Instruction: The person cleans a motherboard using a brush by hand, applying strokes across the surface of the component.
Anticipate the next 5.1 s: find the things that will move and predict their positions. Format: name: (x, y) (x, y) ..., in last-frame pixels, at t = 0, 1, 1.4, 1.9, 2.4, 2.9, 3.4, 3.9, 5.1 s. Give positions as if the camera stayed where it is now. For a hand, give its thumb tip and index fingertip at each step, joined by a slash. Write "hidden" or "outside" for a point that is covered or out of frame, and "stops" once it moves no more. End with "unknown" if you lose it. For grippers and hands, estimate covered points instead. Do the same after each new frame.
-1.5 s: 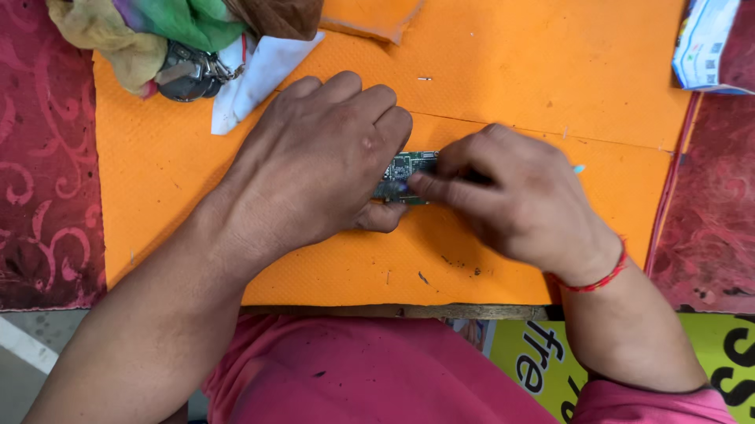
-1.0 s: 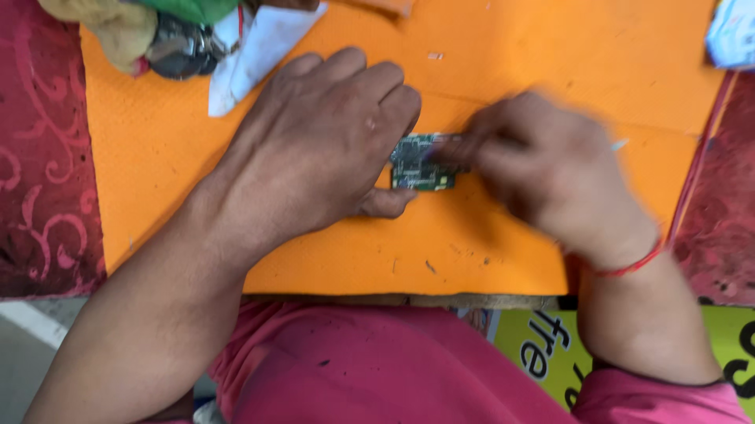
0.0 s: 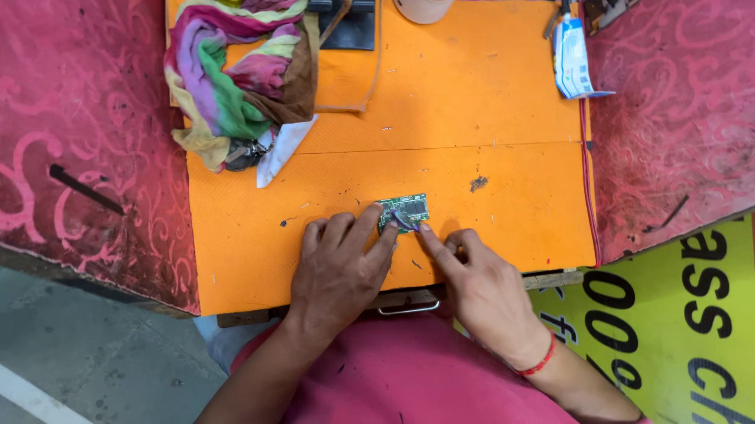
small green circuit board: (402, 213) (402, 220) (398, 226) (401, 224) (403, 229) (403, 225) (400, 224) (396, 228) (410, 232)
purple and teal toothbrush: (455, 251) (456, 271) (458, 254) (459, 243) (445, 258) (453, 265) (468, 246) (463, 268) (474, 268)
left hand: (391, 250)/(392, 222) (393, 264)/(391, 238) (389, 265)/(390, 245) (389, 261)/(391, 242) (393, 259)/(384, 238) (392, 258)/(386, 245) (388, 267)/(384, 244) (387, 268)/(382, 244) (399, 260)/(387, 228)
right hand: (453, 274)/(423, 226) (451, 295)/(426, 241) (450, 291)/(433, 238) (458, 270)/(430, 230) (457, 270)/(418, 238) (451, 275)/(420, 234) (459, 273)/(426, 232) (463, 281)/(437, 234) (468, 284)/(445, 249)

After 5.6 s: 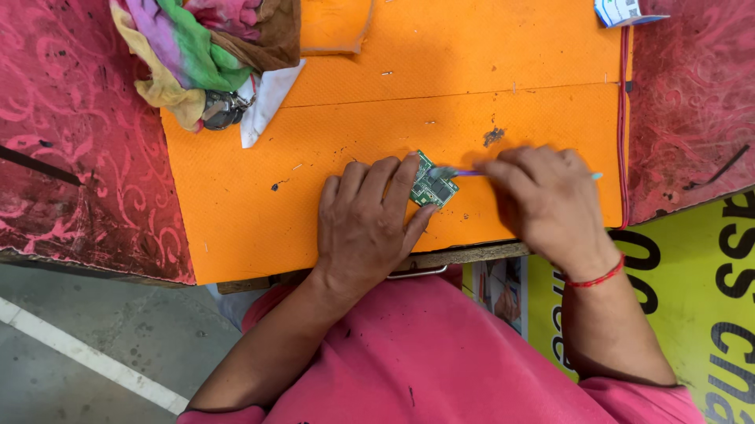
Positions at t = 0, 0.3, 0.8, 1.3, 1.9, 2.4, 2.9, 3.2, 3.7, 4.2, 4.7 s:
small green circuit board: (429, 184) (428, 180) (427, 174) (428, 170) (430, 175) (428, 197) (420, 198) stops
purple and teal toothbrush: (507, 174) (497, 164) (486, 174) (484, 173) (508, 168) (515, 176) (494, 216) (497, 185) (487, 201) (487, 220) (495, 231)
left hand: (430, 212)/(414, 157) (421, 208)/(415, 146) (414, 202)/(413, 139) (413, 199)/(411, 136) (411, 205)/(413, 157) (416, 224)/(415, 161) (424, 224)/(397, 186) (419, 232)/(396, 179) (420, 231)/(395, 176) (421, 233)/(398, 178) (425, 230)/(397, 182)
right hand: (497, 193)/(470, 170) (494, 177)/(456, 162) (485, 182)/(453, 172) (478, 189)/(444, 174) (496, 187)/(463, 175) (500, 186)/(474, 170) (473, 248)/(450, 200) (482, 212)/(446, 183) (483, 211)/(448, 186) (492, 220)/(452, 199) (490, 235)/(464, 213)

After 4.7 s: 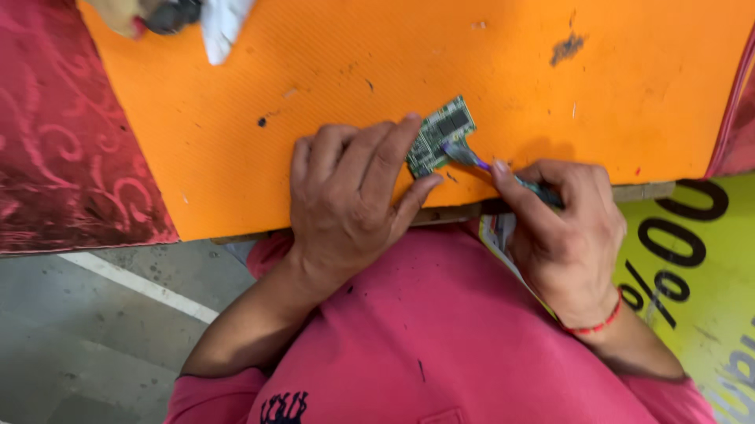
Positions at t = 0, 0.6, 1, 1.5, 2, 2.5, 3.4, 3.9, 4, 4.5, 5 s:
small green circuit board: (439, 137) (439, 148) (453, 144) (447, 142) (442, 134) (438, 136) (441, 135) (440, 125) (439, 124) (432, 121) (423, 87)
purple and teal toothbrush: (528, 186) (532, 187) (526, 184) (520, 193) (490, 187) (537, 142) (544, 149) (513, 172) (522, 162) (564, 56) outside
left hand: (440, 177)/(413, 113) (443, 180)/(410, 128) (449, 178)/(414, 128) (450, 170)/(417, 123) (445, 171)/(414, 126) (440, 172)/(409, 121) (438, 175)/(414, 120) (432, 170)/(418, 166) (434, 161)/(416, 158) (411, 161)/(407, 70) (391, 153)/(396, 125)
right hand: (519, 189)/(493, 160) (531, 204)/(502, 158) (504, 201)/(493, 150) (505, 199)/(495, 155) (483, 198)/(471, 163) (507, 179)/(473, 130) (512, 169)/(481, 125) (511, 180)/(475, 131) (509, 183)/(468, 137) (535, 91)/(493, 78) (489, 33)/(441, 45)

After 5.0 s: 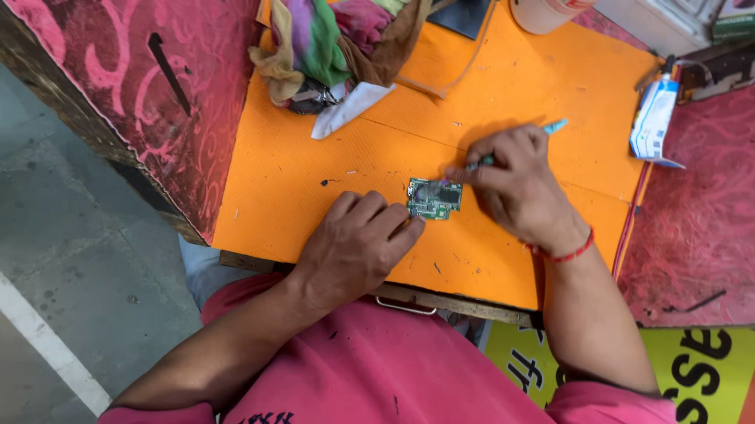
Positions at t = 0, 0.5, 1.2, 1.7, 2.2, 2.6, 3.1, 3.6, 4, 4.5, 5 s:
small green circuit board: (433, 198) (419, 194) (421, 191) (424, 198) (417, 191) (434, 192) (428, 196) (425, 189) (433, 199) (433, 205) (426, 209)
purple and teal toothbrush: (491, 159) (463, 178) (463, 174) (461, 182) (452, 163) (497, 153) (493, 167) (485, 167) (491, 176) (466, 264) (473, 227)
left hand: (401, 235)/(409, 217) (408, 229)/(406, 217) (412, 238)/(404, 223) (420, 245)/(406, 230) (416, 237)/(413, 210) (418, 246)/(418, 218) (417, 246)/(417, 220) (417, 238)/(419, 211) (413, 231)/(420, 180) (419, 239)/(412, 214) (413, 241)/(408, 220)
right hand: (472, 181)/(445, 179) (459, 196)/(432, 193) (468, 191)/(438, 186) (464, 200)/(431, 195) (453, 188)/(422, 189) (477, 185)/(443, 186) (466, 198)/(439, 193) (471, 198)/(449, 195) (476, 200)/(447, 194) (452, 281)/(438, 230) (455, 243)/(456, 200)

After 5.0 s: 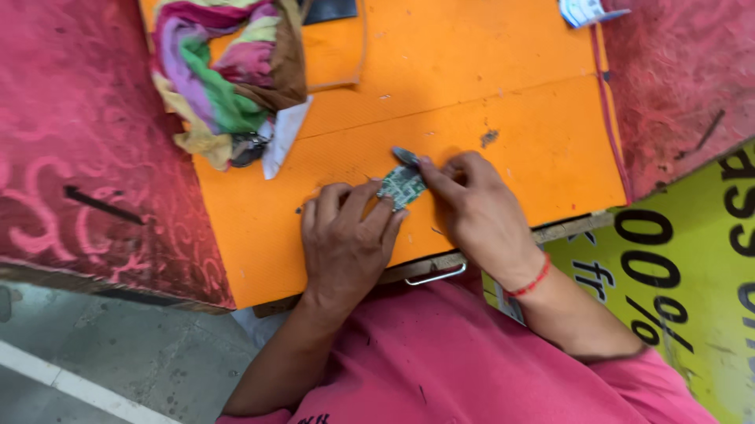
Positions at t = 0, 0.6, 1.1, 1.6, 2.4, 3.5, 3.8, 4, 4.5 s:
purple and teal toothbrush: (453, 180) (448, 179) (470, 162) (447, 192) (483, 157) (457, 192) stops
left hand: (404, 218)/(390, 202) (404, 211)/(390, 198) (400, 214)/(384, 197) (402, 209)/(380, 187) (403, 213)/(379, 209) (401, 213)/(377, 205) (405, 215)/(383, 205) (407, 217)/(385, 207) (406, 211)/(386, 195)
right hand: (445, 201)/(424, 165) (441, 194)/(425, 161) (460, 184)/(423, 171) (452, 213)/(406, 203) (469, 169)/(437, 148) (455, 208)/(412, 189) (457, 213)/(417, 192) (455, 209)/(417, 196) (451, 204)/(419, 194)

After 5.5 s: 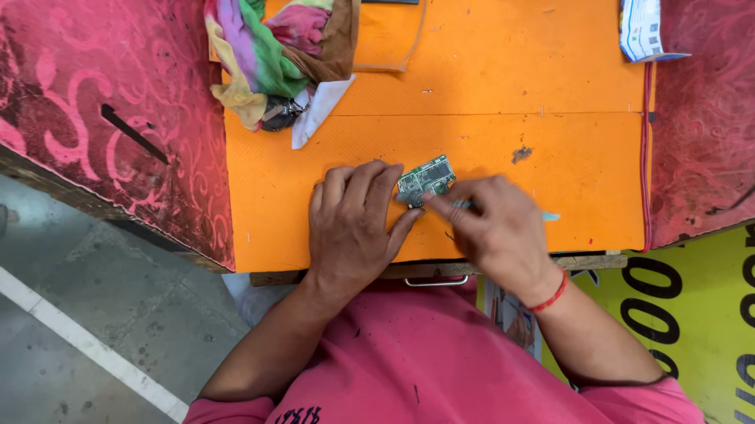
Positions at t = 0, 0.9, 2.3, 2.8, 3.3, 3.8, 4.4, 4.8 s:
small green circuit board: (425, 181) (427, 179) (412, 164) (416, 169) (412, 165) (414, 183) (410, 183) (414, 190)
purple and teal toothbrush: (470, 205) (476, 200) (454, 217) (468, 203) (446, 202) (448, 241) (440, 242) (444, 246)
left hand: (415, 214)/(395, 167) (413, 210)/(406, 164) (412, 229)/(405, 215) (414, 199)/(385, 165) (404, 205)/(395, 167) (408, 212)/(393, 192) (404, 210)/(391, 191) (396, 217)/(384, 199)
right hand: (462, 219)/(426, 199) (470, 212)/(436, 190) (472, 216)/(472, 203) (484, 223)/(473, 204) (452, 233)/(434, 186) (453, 263)/(446, 212) (443, 258)/(431, 207) (457, 265)/(438, 209)

